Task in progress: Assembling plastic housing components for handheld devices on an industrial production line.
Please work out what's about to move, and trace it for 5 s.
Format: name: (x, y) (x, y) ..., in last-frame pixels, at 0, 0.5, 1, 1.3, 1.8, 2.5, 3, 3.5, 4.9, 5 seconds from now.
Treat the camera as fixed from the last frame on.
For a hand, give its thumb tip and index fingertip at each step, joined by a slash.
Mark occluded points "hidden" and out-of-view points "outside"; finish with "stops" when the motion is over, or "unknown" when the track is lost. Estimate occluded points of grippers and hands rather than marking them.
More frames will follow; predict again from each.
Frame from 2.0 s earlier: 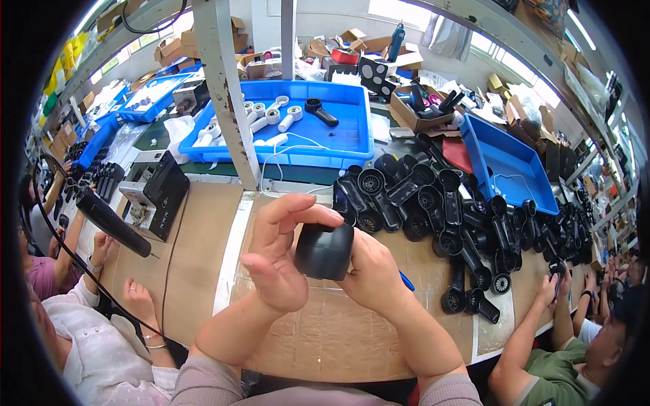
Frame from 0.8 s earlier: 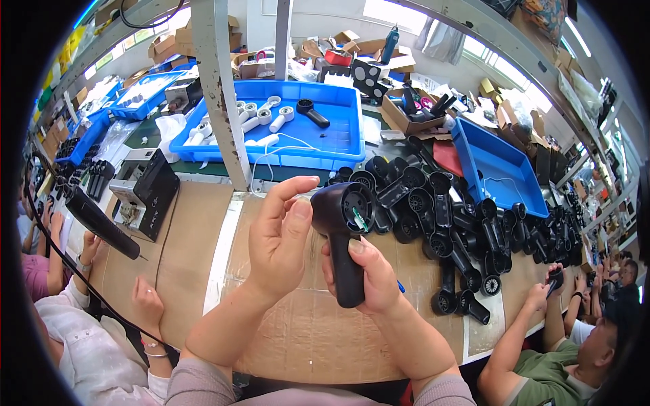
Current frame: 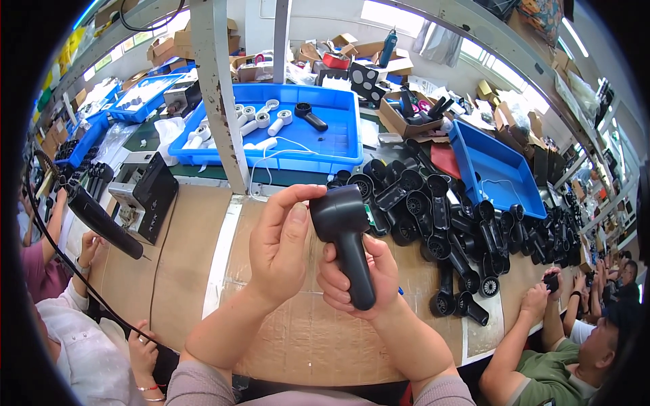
black handheld fan with green circuit board: (346, 239) (361, 229) (383, 225) (394, 223) (362, 234) (350, 240) (350, 240) (311, 261) (189, 252) (189, 253)
right hand: (369, 232)/(327, 252) (376, 228)/(338, 241) (380, 218)/(349, 225) (385, 215)/(362, 215) (341, 251)/(325, 231) (335, 259)/(315, 241) (340, 248)/(317, 242) (313, 281)/(301, 257) (219, 279)/(226, 246) (220, 277)/(233, 241)

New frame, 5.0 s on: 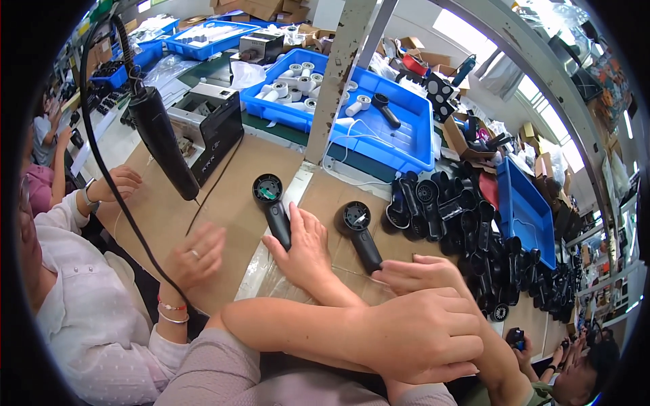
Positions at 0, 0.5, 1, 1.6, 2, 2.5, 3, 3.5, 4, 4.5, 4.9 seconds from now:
black handheld fan with green circuit board: (272, 206) (180, 205) stops
black fan body with blue battery: (361, 233) (361, 233) (399, 208) (437, 249) (425, 248) (429, 248) (432, 249) (422, 255) stops
black fan cover shell with grille: hidden hidden hidden (407, 239) (401, 240) (407, 239) (406, 241) (394, 246) stops
left hand: (471, 361)/(468, 350) (467, 390)/(457, 377) (455, 271)/(458, 268) (416, 196)/(420, 201) (415, 183)/(411, 195) (414, 185)/(412, 193) (420, 191)/(423, 199) (423, 199)/(425, 209) stops
right hand: (270, 238)/(294, 205) (347, 274)/(361, 247) (389, 260)/(395, 237) (403, 273)/(397, 247) (415, 258)/(387, 247) (418, 252)/(387, 256) (414, 256)/(378, 254) (390, 271)/(358, 254) (387, 273)/(359, 258) stops

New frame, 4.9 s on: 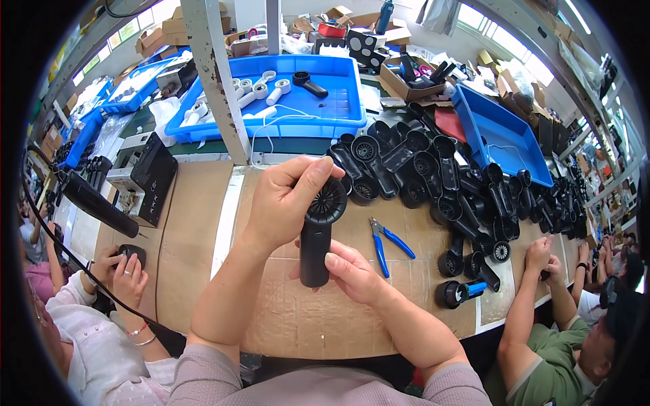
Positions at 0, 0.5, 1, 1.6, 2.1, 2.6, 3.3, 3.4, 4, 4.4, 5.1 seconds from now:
black fan body with blue battery: (317, 228) (316, 229) (335, 201) (395, 182) (385, 186) (450, 176) (374, 195) (373, 195) (373, 198) (339, 228) (348, 234)
black fan cover shell with grille: (318, 224) (317, 226) (337, 199) (401, 182) (390, 184) (456, 180) (376, 191) (375, 191) (378, 197) (342, 224) (351, 231)
left hand: (325, 165)/(340, 176) (317, 165)/(332, 173) (313, 166)/(328, 156) (374, 242)/(386, 213) (372, 252)/(386, 209) (376, 258)/(390, 220) (363, 225)/(378, 205) (363, 226)/(377, 205) (357, 213)/(360, 195) (329, 179)/(345, 162) (352, 195)/(356, 176)
right hand: (324, 253)/(299, 247) (323, 248)/(301, 237) (348, 223)/(329, 217) (397, 207)/(378, 187) (388, 209)/(366, 186) (453, 197)/(434, 172) (372, 225)/(362, 200) (372, 226)/(361, 200) (378, 229)/(357, 205) (345, 245)/(320, 231) (347, 238)/(326, 242)

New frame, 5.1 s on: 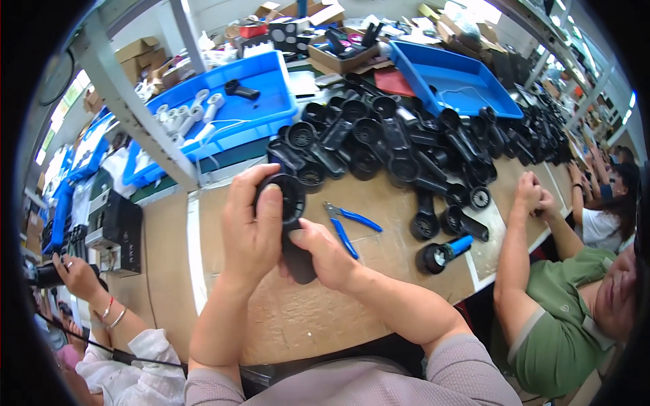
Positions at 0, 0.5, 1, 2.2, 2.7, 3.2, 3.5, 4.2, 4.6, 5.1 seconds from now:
black fan body with blue battery: (289, 228) (278, 225) (263, 271) (276, 253) (282, 245) (282, 228) (277, 228) (277, 230) (263, 232) (254, 234)
black fan cover shell with grille: (291, 224) (283, 221) (266, 270) (287, 253) (293, 245) (293, 225) (288, 225) (288, 228) (289, 223) (302, 210)
left hand: (275, 189)/(277, 168) (249, 184)/(256, 159) (256, 224)/(262, 222) (231, 227)/(249, 227) (268, 249)/(271, 239) (286, 270)/(285, 248) (285, 266)/(283, 245) (285, 272)/(285, 252) (277, 266)/(278, 248) (271, 260)/(276, 240)
right hand: (292, 231)/(276, 241) (299, 234)/(269, 250) (257, 260)/(258, 227) (275, 242)/(277, 233) (284, 240)/(291, 215) (279, 246)/(280, 204) (278, 259)/(272, 232) (282, 259)/(274, 241) (288, 251)/(277, 239) (303, 229)/(288, 218)

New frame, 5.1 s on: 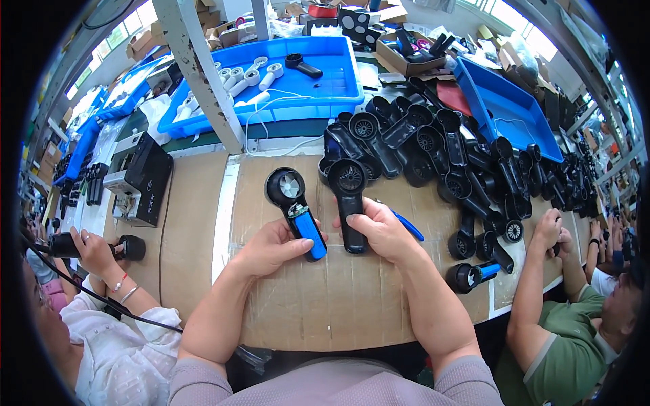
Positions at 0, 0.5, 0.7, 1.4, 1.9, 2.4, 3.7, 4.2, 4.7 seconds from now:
black fan body with blue battery: (298, 213) (300, 215) (299, 215) (334, 272) (342, 288) (352, 294) (353, 301) stops
left hand: (310, 244)/(318, 225) (314, 248)/(323, 225) (316, 246)/(325, 224) (337, 335)/(342, 323) (326, 307)/(331, 277) (333, 307)/(340, 278) (338, 310)/(352, 276) (342, 315)/(351, 285) (345, 311)/(347, 293)
right hand: (349, 220)/(335, 206) (362, 211)/(364, 191) (354, 210)/(360, 184) (370, 291)/(362, 265) (378, 293)/(370, 268) (350, 335)/(350, 326) (359, 308)/(353, 289) (358, 311)/(349, 295) (359, 314)/(348, 297)

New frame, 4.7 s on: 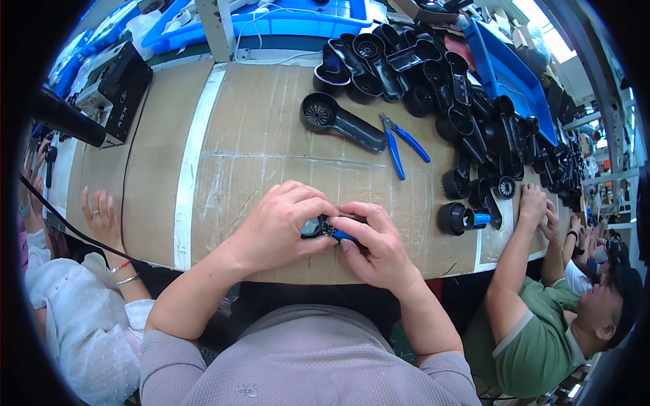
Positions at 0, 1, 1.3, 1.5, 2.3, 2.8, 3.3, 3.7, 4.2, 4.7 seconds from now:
black fan body with blue battery: (332, 229) (328, 228) (331, 225) (329, 225) (328, 228) (329, 227) (330, 228) (324, 230) (321, 233) (317, 232)
black fan cover shell with grille: (354, 71) (354, 71) (358, 63) (395, 163) (358, 187) (375, 190) (389, 199) (360, 216) (326, 226) (322, 225)
left hand: (326, 239)/(331, 216) (318, 240)/(323, 217) (319, 236)/(323, 214) (317, 235)/(323, 212) (318, 236)/(323, 214) (318, 236)/(324, 212) (318, 239)/(327, 213) (315, 240)/(328, 200) (292, 249)/(302, 190) (288, 248)/(297, 189)
right hand: (343, 243)/(332, 221) (358, 115)/(367, 98) (367, 104)/(369, 91) (433, 180)/(420, 169) (384, 223)/(397, 196) (388, 219)/(394, 193) (398, 227)/(407, 203) (378, 242)/(386, 215) (353, 248)/(355, 225) (351, 247)/(351, 224)

